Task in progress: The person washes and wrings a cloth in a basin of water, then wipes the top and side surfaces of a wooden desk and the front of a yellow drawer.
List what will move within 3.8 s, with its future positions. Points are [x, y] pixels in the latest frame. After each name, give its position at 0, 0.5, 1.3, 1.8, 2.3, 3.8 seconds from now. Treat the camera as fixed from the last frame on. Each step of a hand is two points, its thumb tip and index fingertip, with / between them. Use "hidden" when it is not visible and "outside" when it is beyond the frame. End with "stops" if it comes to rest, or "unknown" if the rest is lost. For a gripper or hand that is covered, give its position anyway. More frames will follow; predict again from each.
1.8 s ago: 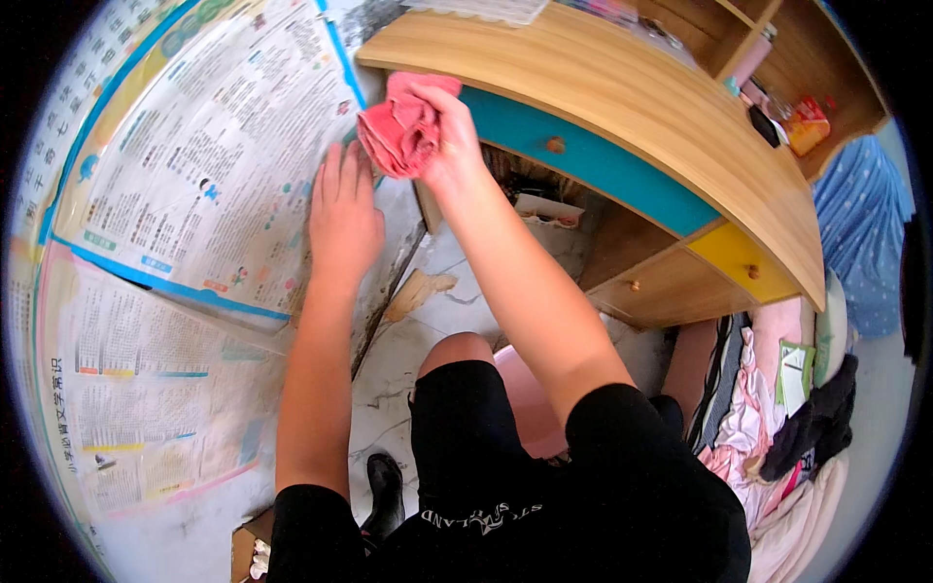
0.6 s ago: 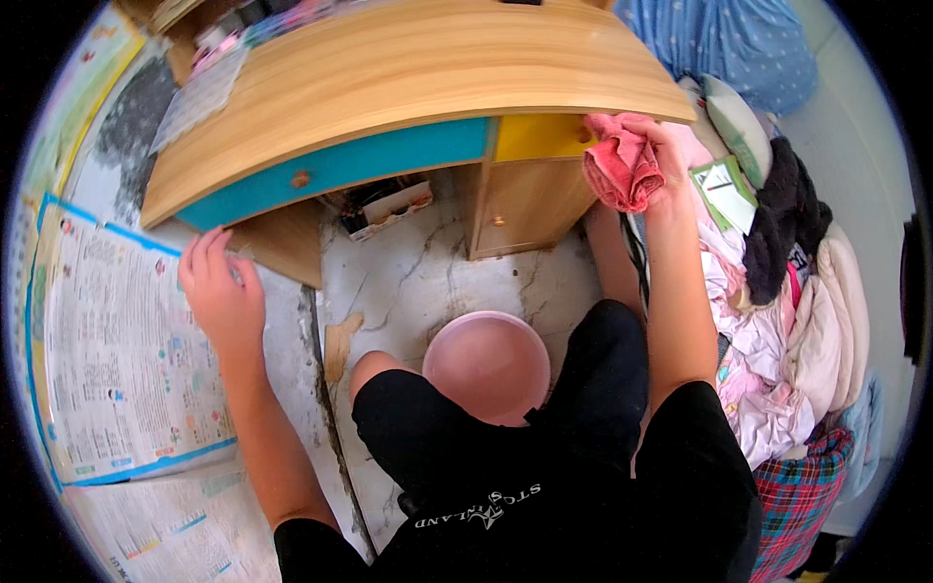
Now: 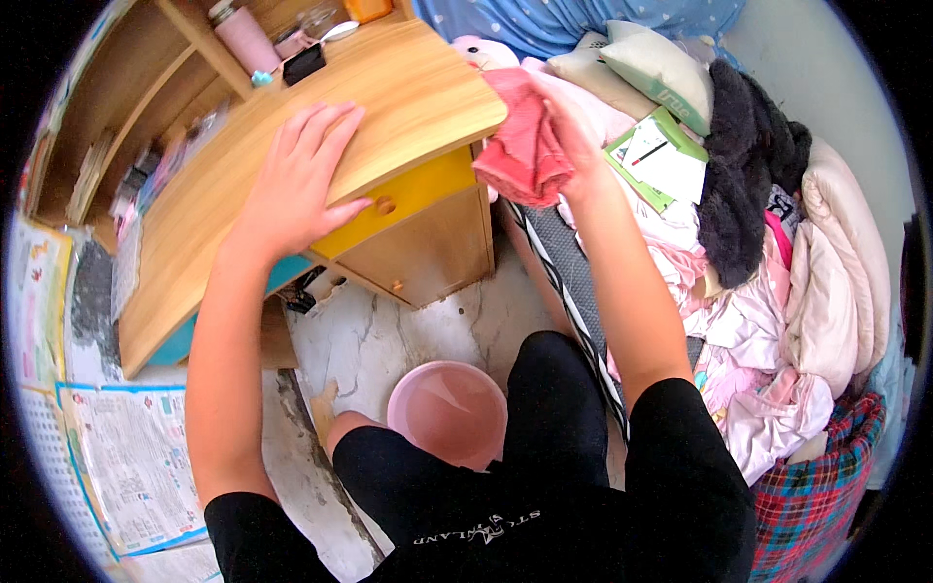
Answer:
pink cloth: [523, 143] [447, 55] [462, 83] [450, 153] [469, 189] [497, 235]
left hand: [352, 195]/[361, 109] [329, 213]/[353, 117] [314, 225]/[333, 129] [305, 219]/[335, 134] [303, 218]/[329, 135] [308, 202]/[348, 117]
right hand: [535, 79]/[506, 80] [434, 22]/[421, 27] [459, 47]/[435, 55] [450, 123]/[440, 113] [462, 164]/[456, 161] [495, 199]/[488, 180]

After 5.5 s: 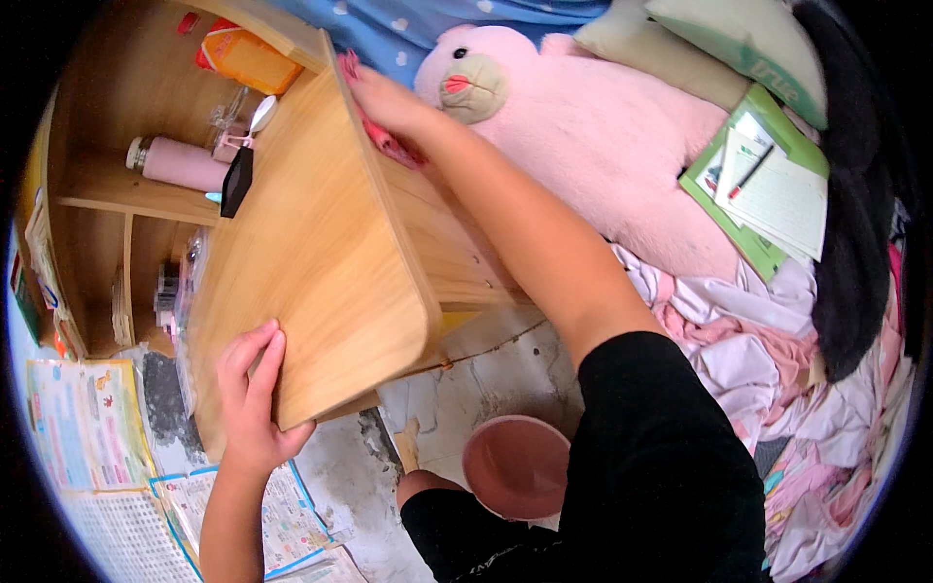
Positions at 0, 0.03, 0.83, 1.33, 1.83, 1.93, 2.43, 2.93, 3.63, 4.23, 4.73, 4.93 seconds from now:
pink cloth: [373, 124] [382, 105] [384, 129] [487, 271] [381, 178] [347, 197] [329, 374] [253, 403] [331, 334] [346, 336] [533, 288] [446, 329]
left hand: [291, 418]/[273, 343] [294, 412]/[277, 337] [307, 411]/[287, 336] [312, 398]/[293, 329] [331, 376]/[239, 332] [334, 386]/[222, 353] [252, 422]/[205, 404] [259, 407]/[211, 389] [251, 413]/[209, 401] stops
right hand: [331, 86]/[330, 92] [331, 71]/[328, 77] [333, 77]/[325, 77] [444, 222]/[423, 178] [303, 149]/[305, 123] [298, 220]/[295, 196] [351, 387]/[275, 352] [269, 405]/[239, 401] [354, 331]/[286, 327] [365, 329]/[296, 323] [532, 289]/[514, 217] [443, 313]/[425, 265]

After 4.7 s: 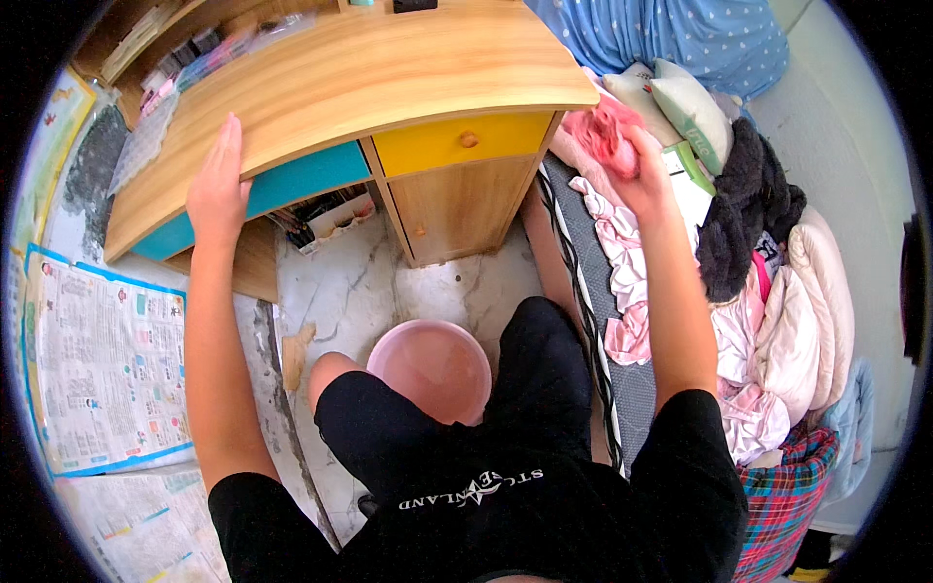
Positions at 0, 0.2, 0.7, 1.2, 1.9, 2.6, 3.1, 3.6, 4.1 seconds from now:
pink cloth: [604, 134] [547, 137] [428, 155] [409, 156] [171, 244] [246, 213] [575, 134] [557, 130] [540, 140]
left hand: [239, 177]/[241, 116] [239, 174]/[242, 114] [245, 169]/[237, 114] [226, 244]/[196, 213] [177, 328]/[154, 305] [168, 312]/[152, 298] [283, 139]/[278, 109] [292, 116]/[287, 93] [288, 116]/[287, 100]
right hand: [616, 125]/[606, 107] [571, 118]/[557, 102] [458, 128]/[443, 114] [435, 130]/[417, 116] [165, 223]/[161, 213] [242, 189]/[237, 179] [581, 112]/[574, 97] [559, 116]/[585, 107] [553, 117]/[564, 110]

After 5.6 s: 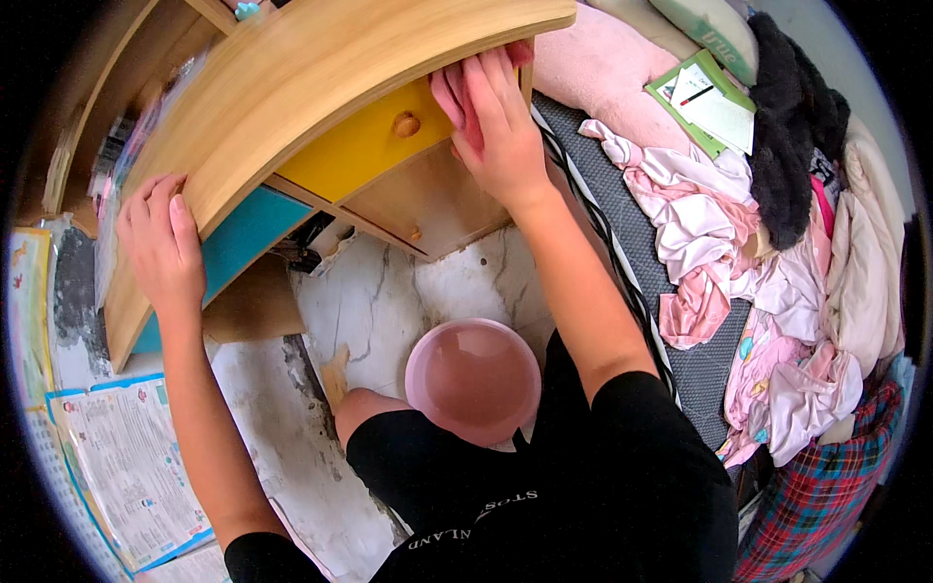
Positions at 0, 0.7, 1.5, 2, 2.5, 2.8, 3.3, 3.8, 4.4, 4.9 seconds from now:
pink cloth: [466, 90] [472, 142] [500, 88] [520, 103] [516, 108] [502, 89] [437, 109] [422, 127] [367, 147] [336, 181]
right hand: [463, 126]/[459, 73] [472, 159]/[451, 139] [503, 117]/[481, 88] [520, 121]/[512, 91] [512, 125]/[502, 94] [498, 99]/[489, 58] [451, 116]/[432, 89] [435, 133]/[407, 90] [364, 169]/[348, 141] [337, 211]/[320, 185]

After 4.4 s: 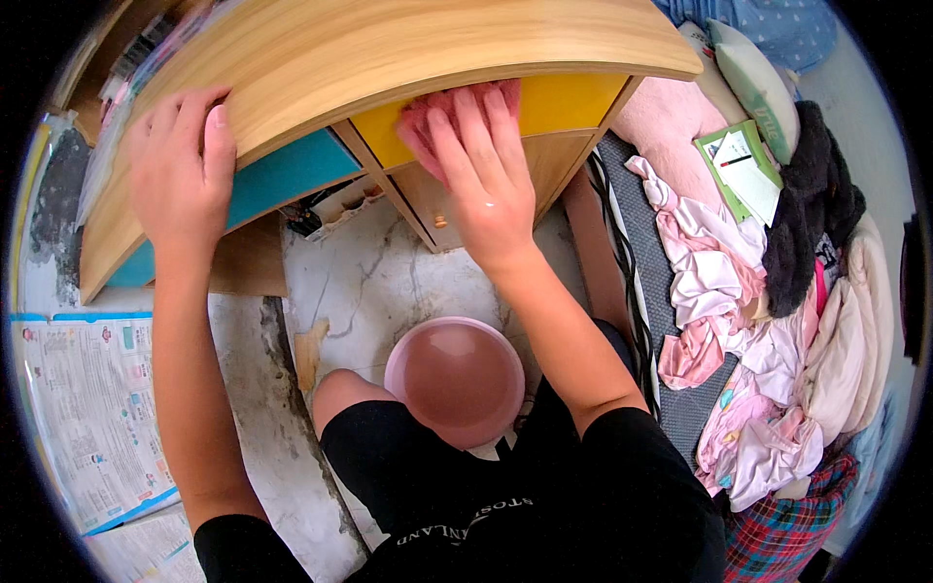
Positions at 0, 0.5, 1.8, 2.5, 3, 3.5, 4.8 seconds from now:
pink cloth: [449, 122] [394, 148] [401, 166] [505, 145] [543, 141] [569, 139] [584, 144]
right hand: [435, 144]/[435, 109] [383, 180]/[378, 147] [409, 194]/[405, 160] [495, 171]/[492, 142] [529, 158]/[526, 128] [563, 154]/[566, 118] [565, 152]/[574, 119]

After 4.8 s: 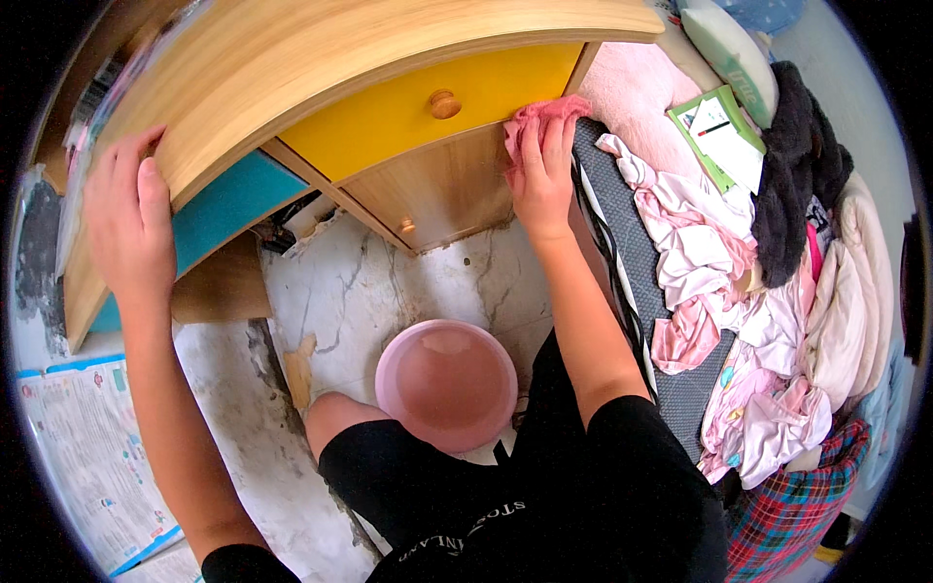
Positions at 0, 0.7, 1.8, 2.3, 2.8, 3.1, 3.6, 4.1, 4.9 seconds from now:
pink cloth: [541, 128] [472, 96] [391, 131] [401, 154] [367, 176] [305, 153] [303, 157] [529, 136] [447, 142]
left hand: [147, 161]/[152, 132] [147, 165]/[152, 137] [154, 158]/[160, 130] [157, 156]/[162, 130] [160, 157]/[161, 132] [159, 157]/[161, 131] [166, 156]/[163, 131] [152, 162]/[158, 132] [148, 165]/[157, 133]
right hand: [522, 139]/[526, 104] [473, 111]/[460, 74] [387, 175]/[373, 135] [384, 179]/[371, 150] [353, 203]/[340, 176] [294, 182]/[280, 147] [286, 189]/[277, 154] [500, 146]/[511, 113] [440, 164]/[429, 140]

